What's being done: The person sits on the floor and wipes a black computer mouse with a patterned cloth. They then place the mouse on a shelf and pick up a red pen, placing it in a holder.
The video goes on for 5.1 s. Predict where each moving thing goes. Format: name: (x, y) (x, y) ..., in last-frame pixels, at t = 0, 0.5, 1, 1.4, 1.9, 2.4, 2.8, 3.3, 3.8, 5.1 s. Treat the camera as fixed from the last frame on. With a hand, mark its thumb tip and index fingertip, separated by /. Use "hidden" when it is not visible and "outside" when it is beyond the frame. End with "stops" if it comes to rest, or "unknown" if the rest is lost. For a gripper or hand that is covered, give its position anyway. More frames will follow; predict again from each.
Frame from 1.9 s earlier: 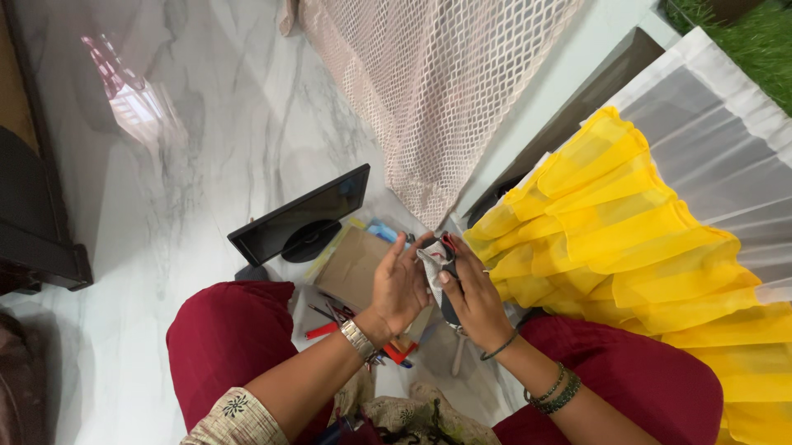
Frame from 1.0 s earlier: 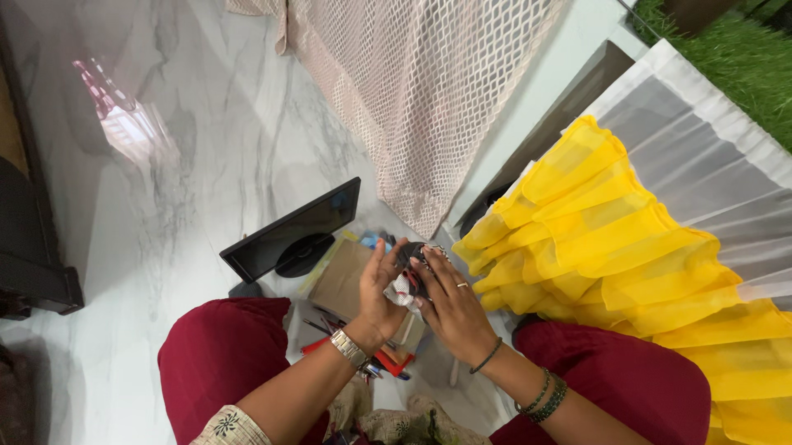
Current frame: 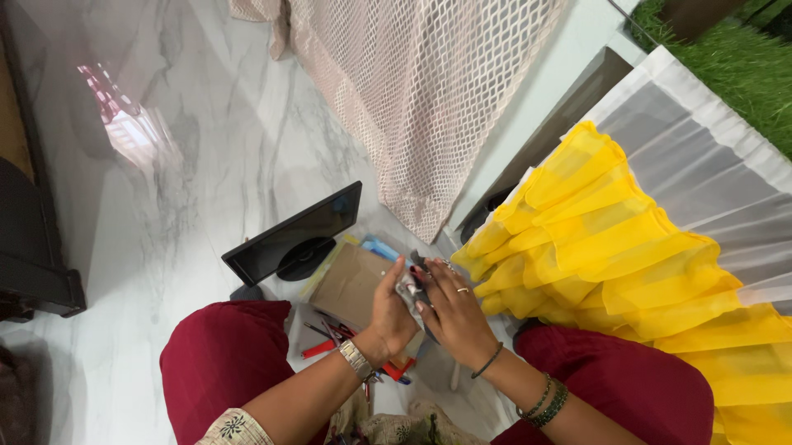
black computer mouse: (415, 274) (410, 266) (408, 268) (406, 270) (417, 289) (429, 310) (417, 295) (428, 300) (432, 283) (456, 277)
black, white and red patterned cloth: (418, 287) (424, 286) (430, 301) (408, 288) (435, 305) (465, 290) (458, 306) (468, 302) (466, 281) (422, 295)
left hand: (400, 257)/(433, 265) (375, 247)/(413, 247) (406, 265)/(445, 272) (378, 250)/(410, 254) (394, 257)/(430, 260) (435, 288)/(439, 262) (413, 264)/(435, 257) (424, 280)/(443, 270) (421, 258)/(426, 246) (431, 261)/(445, 240)
right hand: (420, 303)/(421, 269) (429, 296)/(433, 264) (426, 295)/(434, 266) (410, 309)/(412, 274) (430, 302)/(442, 263) (468, 274)/(453, 269) (449, 293)/(448, 294) (468, 289)/(467, 277) (463, 273)/(469, 257) (442, 303)/(460, 247)

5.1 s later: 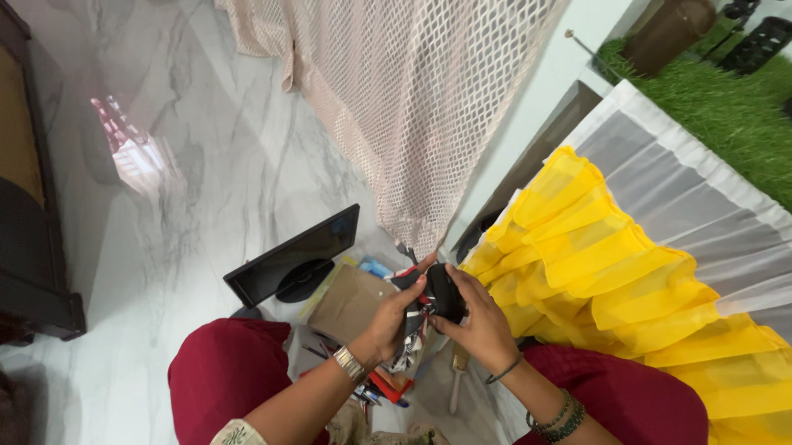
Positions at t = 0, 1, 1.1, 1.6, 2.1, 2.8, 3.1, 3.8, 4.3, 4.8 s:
black computer mouse: (445, 293) (701, 265) (726, 266) outside outside outside outside outside outside outside
black, white and red patterned cloth: (413, 311) (544, 281) (553, 275) (597, 276) (659, 287) (767, 279) (789, 291) (739, 228) (742, 219) (747, 226)
left hand: (421, 278)/(435, 257) (564, 237)/(570, 222) (569, 233)/(578, 222) (631, 225)/(643, 220) (706, 243)/(717, 226) outside outside (783, 240)/(778, 225) (765, 235)/(760, 220) (749, 241)/(758, 211)
right hand: (433, 319)/(449, 264) (564, 299)/(608, 231) (575, 317)/(623, 237) (611, 311)/(683, 244) (672, 294)/outside outside outside (760, 236)/outside (743, 201)/outside (734, 186)/(784, 189)

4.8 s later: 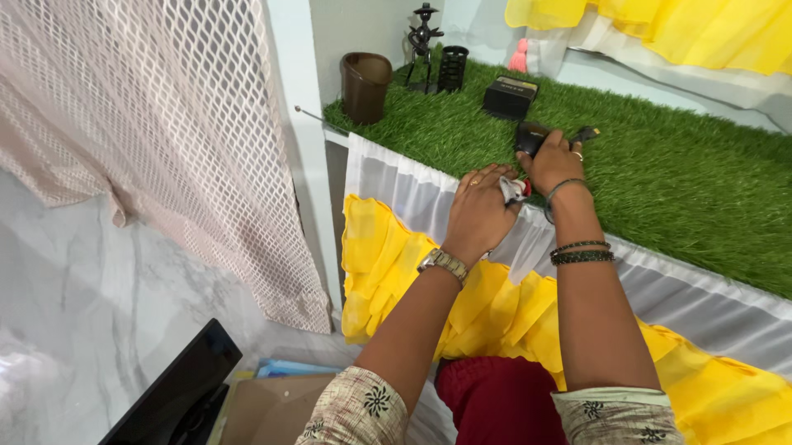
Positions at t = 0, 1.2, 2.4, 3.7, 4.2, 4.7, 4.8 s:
black computer mouse: (532, 138) (529, 129) (529, 124) (520, 118) stops
black, white and red patterned cloth: (514, 192) (510, 193) (508, 193) (511, 205) stops
small black box: (510, 98) (510, 98) (510, 98) (500, 89) (489, 86) stops
right hand: (519, 154)/(554, 141) (526, 143)/(535, 113) (523, 139)/(531, 110) (509, 99)/(512, 78) (498, 96)/(500, 75) (499, 114)/(504, 75) (508, 115)/(523, 87)

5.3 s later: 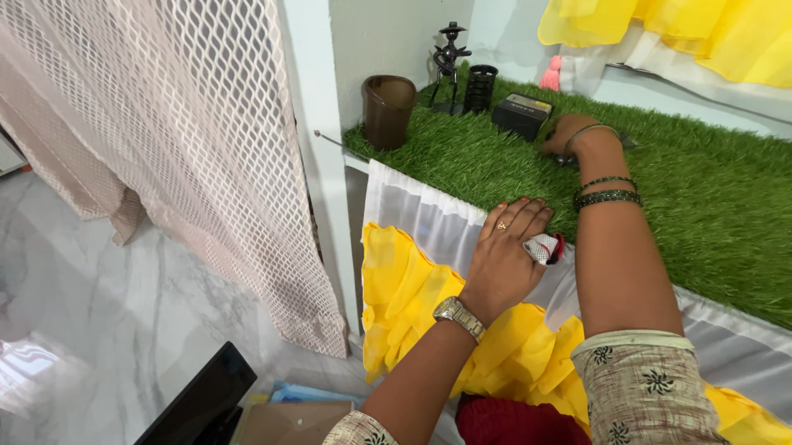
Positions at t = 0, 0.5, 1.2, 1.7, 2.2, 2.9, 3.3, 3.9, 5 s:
right hand: (541, 152)/(560, 141) (593, 132)/(629, 126) (568, 105)/(568, 96) (587, 117)/(608, 126) (586, 130)/(585, 124) (577, 123)/(595, 123) (546, 130)/(552, 127) (544, 128)/(556, 126) (548, 140)/(563, 138)

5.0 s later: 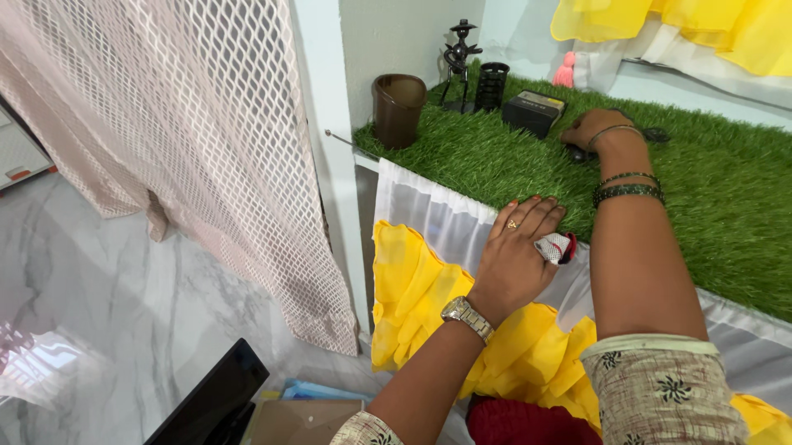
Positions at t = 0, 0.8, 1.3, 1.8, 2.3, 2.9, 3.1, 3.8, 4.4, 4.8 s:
black computer mouse: (578, 148) (574, 148) (578, 155) (585, 167) hidden hidden hidden hidden hidden hidden
black, white and red patterned cloth: (556, 248) (556, 245) (566, 239) (399, 330) outside outside outside outside outside outside
stack of plastic document folders: (301, 420) (301, 420) (301, 420) (301, 420) (301, 420) (301, 420) (301, 420) (301, 420) (282, 421) (293, 421)
left hand: (556, 251)/(563, 209) (557, 251)/(562, 206) (573, 251)/(568, 214) (421, 299)/(426, 277) (266, 409)/(274, 397) (302, 433)/(292, 422) (290, 424)/(283, 403) (293, 431)/(294, 415) outside/(310, 435) outside/(307, 438)
right hand: (561, 140)/(576, 138) (553, 137)/(586, 130) (543, 133)/(561, 126) (468, 230)/(468, 215) (267, 433)/(246, 392) (319, 431)/(314, 426) outside/(329, 443) outside outside outside

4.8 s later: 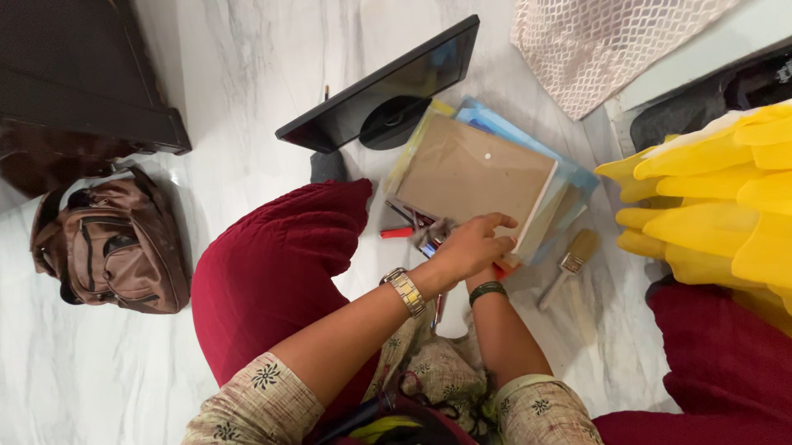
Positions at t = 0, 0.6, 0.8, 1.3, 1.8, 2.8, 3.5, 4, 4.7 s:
black, white and red patterned cloth: (433, 235) (451, 221) (453, 220) (483, 212) (482, 287) hidden (499, 296) (589, 327) (748, 374)
stack of plastic document folders: (478, 183) (484, 180) (483, 179) (496, 170) stops
red and silver pen: hidden hidden hidden hidden hidden hidden (538, 241) (562, 243) (577, 289)
left hand: (512, 241)/(512, 226) (518, 251)/(516, 234) (520, 247)/(521, 230) (520, 251)/(524, 238) (517, 251)/(519, 234) (523, 254)/(523, 238) (512, 242)/(511, 228) (557, 244)/(558, 247) (583, 291)/(590, 259)
right hand: (463, 245)/(463, 225) (470, 237)/(474, 220) (473, 236)/(479, 216) (492, 224)/(502, 210) (473, 251)/(475, 235) (430, 281)/(435, 265) (490, 266)/(484, 259) (572, 284)/(562, 276) (791, 340)/outside

